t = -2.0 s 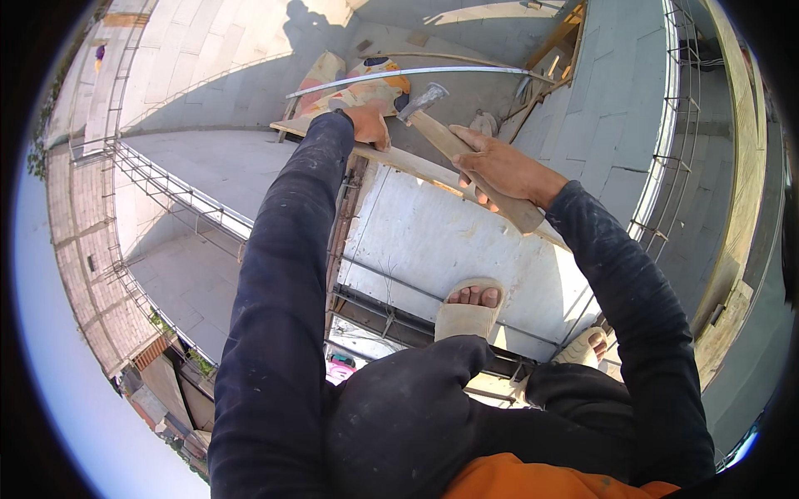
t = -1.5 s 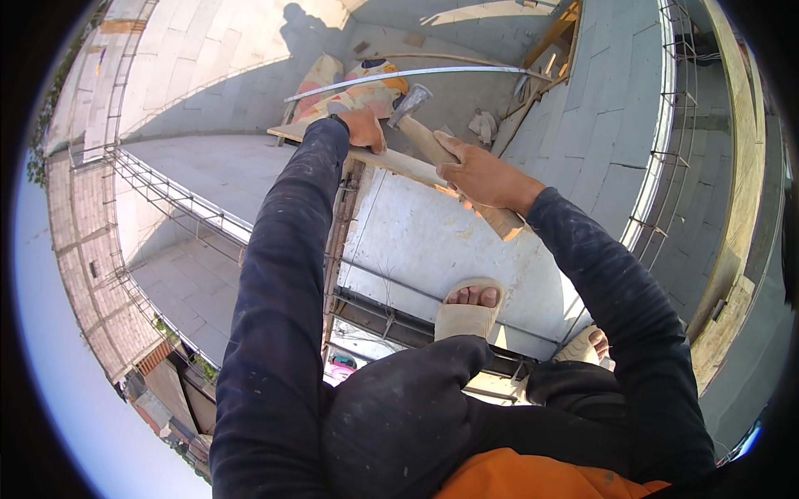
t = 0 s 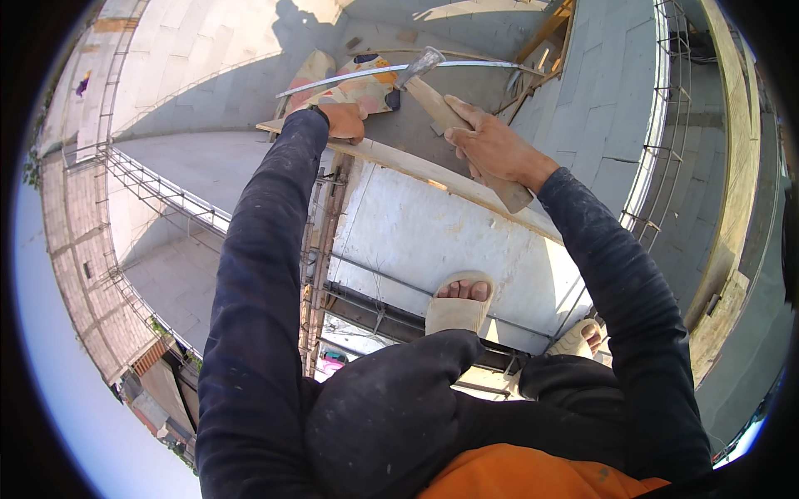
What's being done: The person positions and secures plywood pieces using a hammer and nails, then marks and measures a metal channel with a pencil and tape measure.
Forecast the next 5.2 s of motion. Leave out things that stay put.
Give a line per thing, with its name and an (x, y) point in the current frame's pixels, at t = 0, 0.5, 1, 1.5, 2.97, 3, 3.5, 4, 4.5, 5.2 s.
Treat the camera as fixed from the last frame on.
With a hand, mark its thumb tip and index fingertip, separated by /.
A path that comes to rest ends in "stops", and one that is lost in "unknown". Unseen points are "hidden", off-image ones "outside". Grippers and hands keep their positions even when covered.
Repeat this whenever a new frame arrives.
hatchet hammer with wooden handle: (447, 120) (468, 91) (423, 162) (567, 277) (552, 334) stops
left hand: (356, 145)/(362, 122) (356, 141)/(362, 121) (362, 138)/(364, 120) (442, 199)/(448, 173) (478, 197)/(491, 188) (476, 195)/(490, 185) (472, 196)/(488, 187) (478, 207)/(490, 178) (450, 150)/(454, 128) (479, 141)/(485, 123)
right hand: (454, 141)/(456, 109) (459, 100)/(474, 80) (423, 159)/(419, 125) (611, 319)/(602, 283) (567, 425)/(566, 420) (564, 422)/(562, 416) (570, 423)/(568, 421) (583, 404)/(585, 404) (591, 396)/(589, 396) (586, 416)/(583, 416)

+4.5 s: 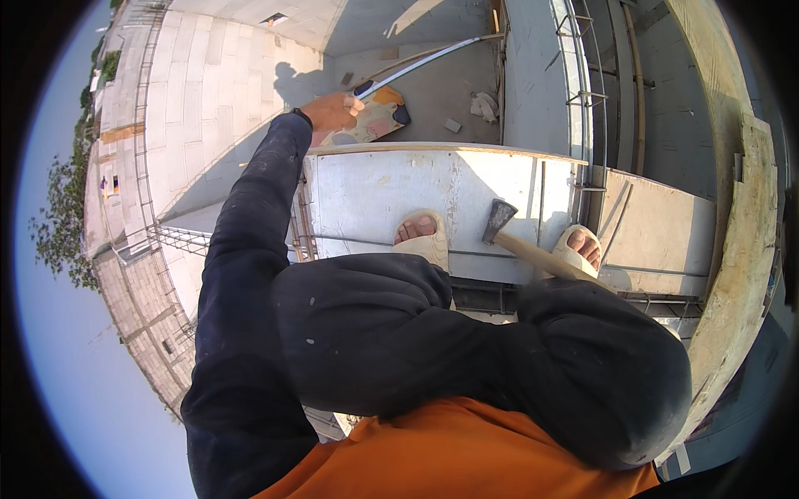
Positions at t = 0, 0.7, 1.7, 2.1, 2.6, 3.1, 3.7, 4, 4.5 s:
small bunch of nails: hidden hidden hidden (436, 108) (396, 129) (396, 138) (404, 71) (428, 64) (466, 120)
left hand: (353, 124)/(360, 109) (382, 108)/(389, 94) (549, 128)/(545, 121) (401, 70)/(457, 61) (373, 101)/(396, 91) (366, 114)/(384, 104) (391, 74)/(400, 65) (420, 66)/(425, 59) (470, 124)/(467, 127)
right hand: (644, 334)/(644, 334) (641, 358)/(638, 359) (660, 325)/(654, 327) (445, 130)/(451, 122) (393, 144)/(399, 137) (391, 143)/(399, 144) (406, 58)/(408, 70) (433, 53)/(432, 66) (566, 251)/(578, 236)

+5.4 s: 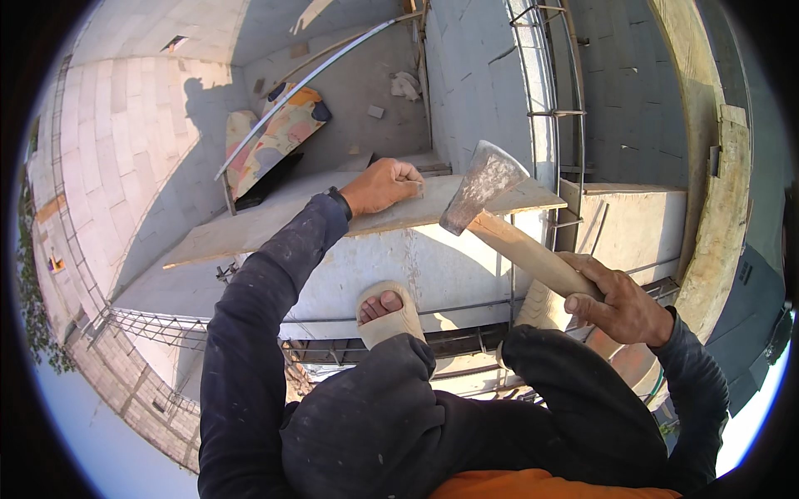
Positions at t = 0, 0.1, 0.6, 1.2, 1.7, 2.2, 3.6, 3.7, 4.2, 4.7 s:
hatchet hammer with wooden handle: (524, 252) (530, 189) (487, 171) (482, 187) (498, 123) (485, 132) (485, 200) (483, 172) (509, 159) (410, 282)
left hand: (419, 191)/(418, 191) (418, 192)/(417, 191) (418, 191)/(418, 193) (417, 195)/(412, 192) (367, 241)/(363, 204) (365, 235)/(366, 207) (364, 231)/(367, 205) (364, 228)/(367, 201) (356, 238)/(342, 204) (361, 244)/(408, 251)
right hand: (569, 302)/(562, 258) (566, 258)/(556, 201) (522, 219)/(505, 166) (514, 222)/(506, 178) (514, 178)/(502, 128) (505, 194)/(494, 141) (496, 214)/(470, 167) (499, 189)/(481, 142) (540, 215)/(541, 148) (453, 327)/(449, 293)

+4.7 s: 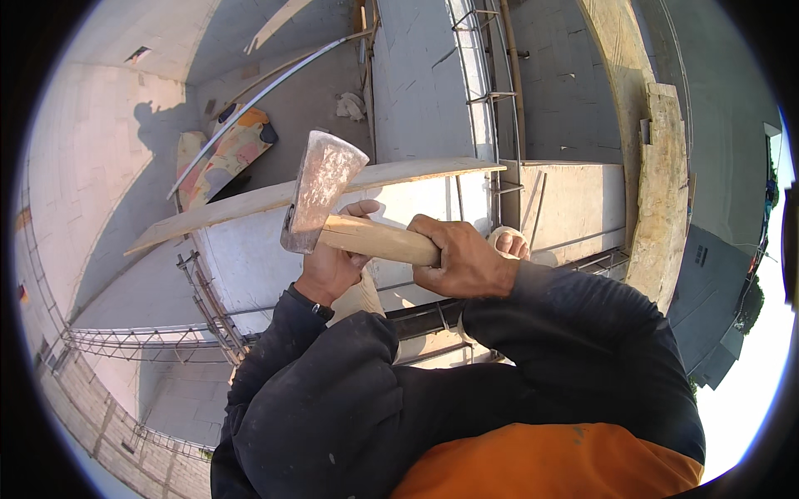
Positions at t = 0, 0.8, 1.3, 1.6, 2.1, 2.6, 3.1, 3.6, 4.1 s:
hatchet hammer with wooden handle: (375, 238) (351, 168) (362, 191) (350, 186) (344, 125) (378, 134) (344, 161) (335, 135) (337, 111)
small bunch of nails: hidden (368, 219) (387, 246) (375, 233) (297, 157) (290, 175) (291, 173) (290, 173) hidden
left hand: (330, 202)/(373, 207) (336, 188)/(363, 173) (381, 256)/(381, 241) (375, 247)/(369, 238) (301, 163)/(301, 163) (290, 178)/(290, 181) (293, 183)/(295, 188) (292, 186)/(292, 191) (261, 206)/(264, 195)
right hand: (420, 271)/(413, 241) (379, 218)/(381, 180) (398, 243)/(391, 213) (377, 239)/(369, 201) (343, 169)/(352, 152) (384, 170)/(391, 157) (360, 175)/(355, 143) (344, 156)/(343, 120) (346, 130)/(345, 101)

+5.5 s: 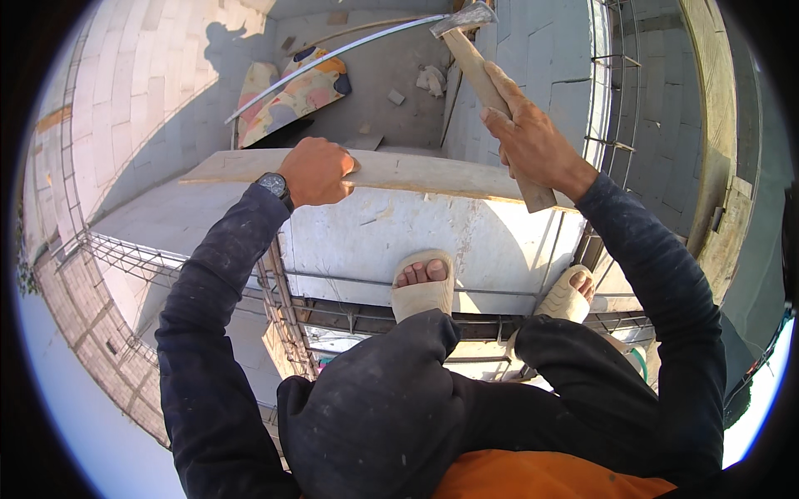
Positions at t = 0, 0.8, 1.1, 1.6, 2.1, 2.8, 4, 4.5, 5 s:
hatchet hammer with wooden handle: (487, 94) (448, 181) (500, 124) (512, 86) (357, 133) (352, 145) (292, 148) (304, 150) (308, 139)
single steel nail: (368, 222) (368, 222) (368, 222) (353, 257) (338, 293) (195, 272) (234, 120) (285, 139) (280, 149)
left hand: (340, 187)/(349, 168) (343, 185)/(344, 169) (356, 208)/(342, 192) (372, 227)/(367, 222) (352, 295)/(353, 290) (191, 277)/(193, 250) (230, 126)/(238, 121) (281, 138)/(282, 140) (275, 155)/(278, 152)
right hand: (480, 140)/(484, 108) (444, 181)/(438, 135) (510, 164)/(513, 127) (555, 137)/(544, 104) (354, 148)/(347, 114) (361, 163)/(352, 125) (285, 163)/(298, 135) (300, 165)/(312, 141) (303, 155)/(315, 127)

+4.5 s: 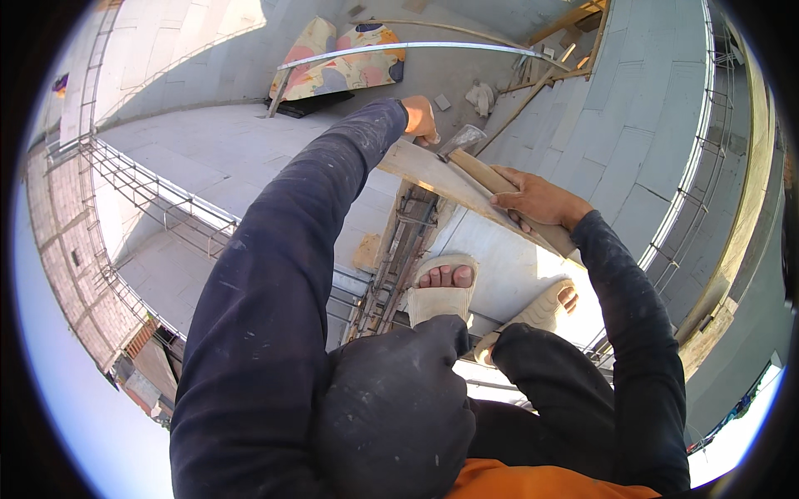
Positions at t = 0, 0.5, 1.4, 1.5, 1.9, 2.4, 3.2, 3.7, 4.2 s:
hatchet hammer with wooden handle: (492, 182) (502, 175) (492, 138) (487, 168) (487, 171) (509, 166) (481, 161) (480, 151) (488, 146)
single steel nail: (434, 141) (425, 149) (423, 154) (424, 153) (425, 153) hidden hidden hidden hidden
left hand: (432, 138)/(427, 139) (420, 153)/(418, 148) (418, 156)/(413, 151) (418, 156)/(414, 152) (420, 159)/(409, 147) (390, 138)/(379, 128) (400, 147)/(386, 134) (392, 147)/(380, 136) (390, 147)/(376, 135)
right hand: (496, 201)/(493, 172) (505, 195)/(502, 162) (497, 175)/(498, 133) (493, 183)/(489, 140) (497, 182)/(497, 140) (512, 181)/(512, 141) (490, 173)/(489, 149) (490, 166)/(489, 134) (496, 162)/(498, 134)

